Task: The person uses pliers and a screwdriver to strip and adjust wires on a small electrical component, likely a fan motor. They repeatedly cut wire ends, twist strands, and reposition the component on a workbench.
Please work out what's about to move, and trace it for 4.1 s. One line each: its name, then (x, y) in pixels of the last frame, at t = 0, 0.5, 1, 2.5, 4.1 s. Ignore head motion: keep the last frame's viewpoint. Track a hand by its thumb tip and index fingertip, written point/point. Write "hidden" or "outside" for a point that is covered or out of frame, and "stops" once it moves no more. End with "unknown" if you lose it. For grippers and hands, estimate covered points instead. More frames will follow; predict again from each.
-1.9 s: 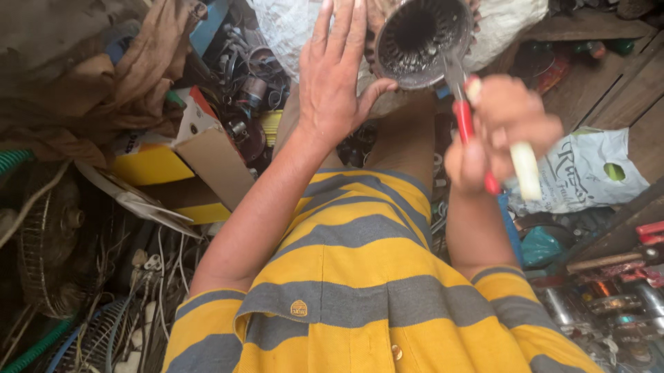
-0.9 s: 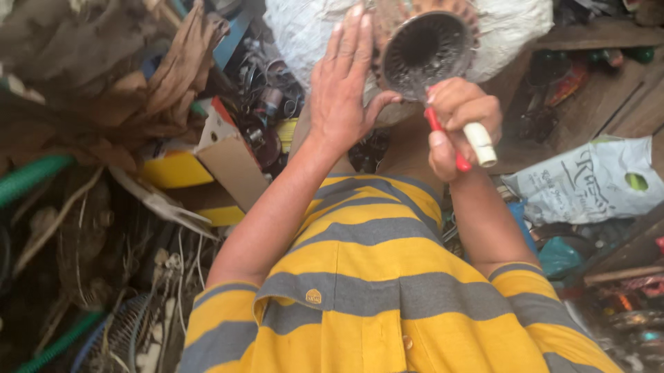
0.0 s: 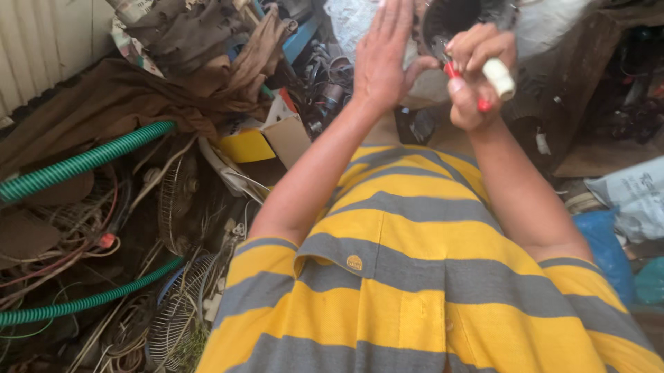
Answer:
finned metal motor housing with stator: (465, 17) (436, 12) (431, 14) (449, 48) (449, 48)
red-handled pliers with white sleeve: (454, 70) (610, 164) outside hidden hidden
left hand: (436, 62)/outside (404, 62)/outside (419, 76)/outside (555, 114)/(524, 75) (326, 93)/(315, 83)
right hand: (457, 75)/(476, 57) (619, 165)/(641, 154) outside (609, 181)/(586, 155) (455, 82)/(460, 87)

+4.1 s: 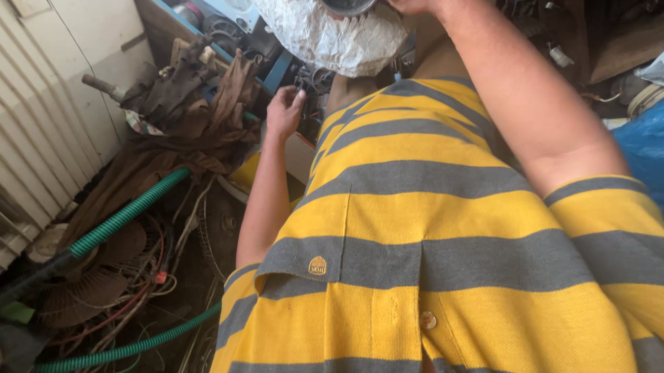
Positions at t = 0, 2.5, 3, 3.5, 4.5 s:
red-handled paintbrush: hidden hidden hidden (417, 8) (377, 8)
left hand: (303, 92)/(294, 89) (319, 98)/(315, 98) (318, 82)/(313, 81) (307, 93)/(303, 93) (309, 87)/(303, 85)

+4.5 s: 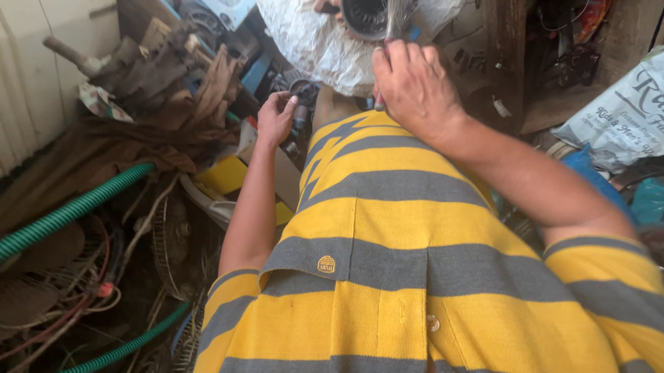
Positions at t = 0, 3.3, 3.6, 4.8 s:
finned metal motor housing with stator: (373, 17) outside (337, 2) outside
left hand: (295, 99)/(287, 95) outside (330, 32)/(315, 12) outside
right hand: (378, 82)/(378, 49) outside (360, 31)/(358, 21) (364, 48)/(387, 34)

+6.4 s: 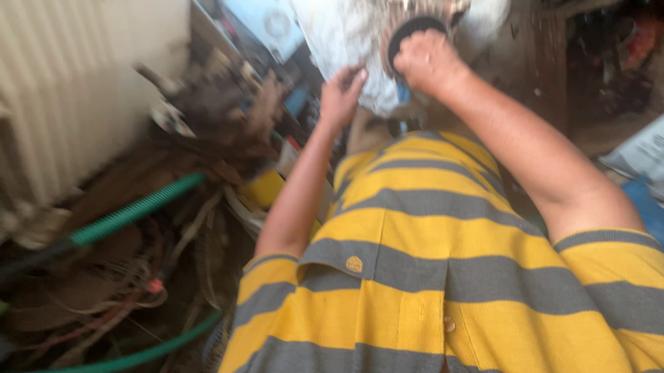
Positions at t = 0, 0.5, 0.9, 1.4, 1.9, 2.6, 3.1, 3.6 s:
finned metal motor housing with stator: (417, 39) (405, 36) (401, 40) (405, 38) (413, 48) stops
left hand: (366, 73)/(362, 67) (361, 66)/(357, 59) (361, 69)/(359, 63) (356, 76)/(355, 70) (361, 75)/(358, 69) (373, 72)/(372, 65) (373, 71)/(372, 64) (382, 63)/(381, 57)
right hand: (407, 67)/(407, 67) (387, 66)/(391, 62) (393, 71)/(398, 66) (396, 68)/(399, 62) (426, 41)/(430, 35) (426, 53)/(428, 58) (419, 63)/(425, 49) (428, 53)/(426, 45)

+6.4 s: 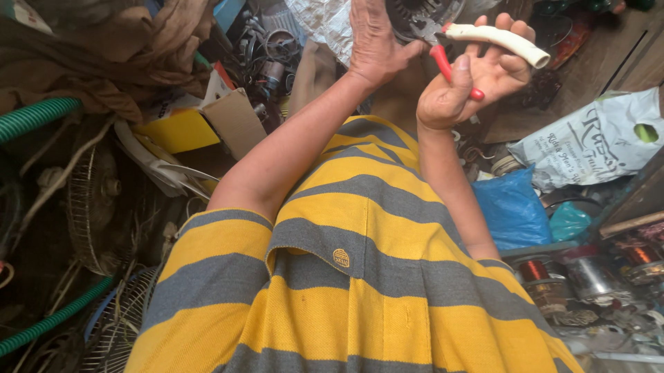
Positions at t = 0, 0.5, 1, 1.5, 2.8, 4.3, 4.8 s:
finned metal motor housing with stator: (420, 15) (418, 6) outside outside outside hidden hidden
red-handled pliers with white sleeve: (444, 44) (443, 37) (440, 18) (439, 0) outside (598, 59) (576, 55)
right hand: (461, 64)/(505, 56) (457, 63)/(507, 21) (462, 39)/outside (467, 13)/outside outside (622, 68)/outside (596, 64)/(647, 34)

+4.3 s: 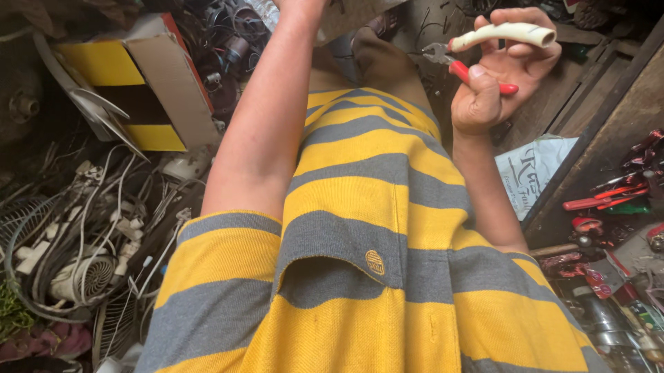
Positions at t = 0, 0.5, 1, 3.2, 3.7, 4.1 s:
red-handled pliers with white sleeve: (454, 58) (442, 55) (357, 16) outside outside outside
right hand: (476, 72)/(519, 47) (463, 70)/(505, 42) (372, 43)/(423, 19) outside (392, 6)/(427, 2) (384, 12)/(420, 6)

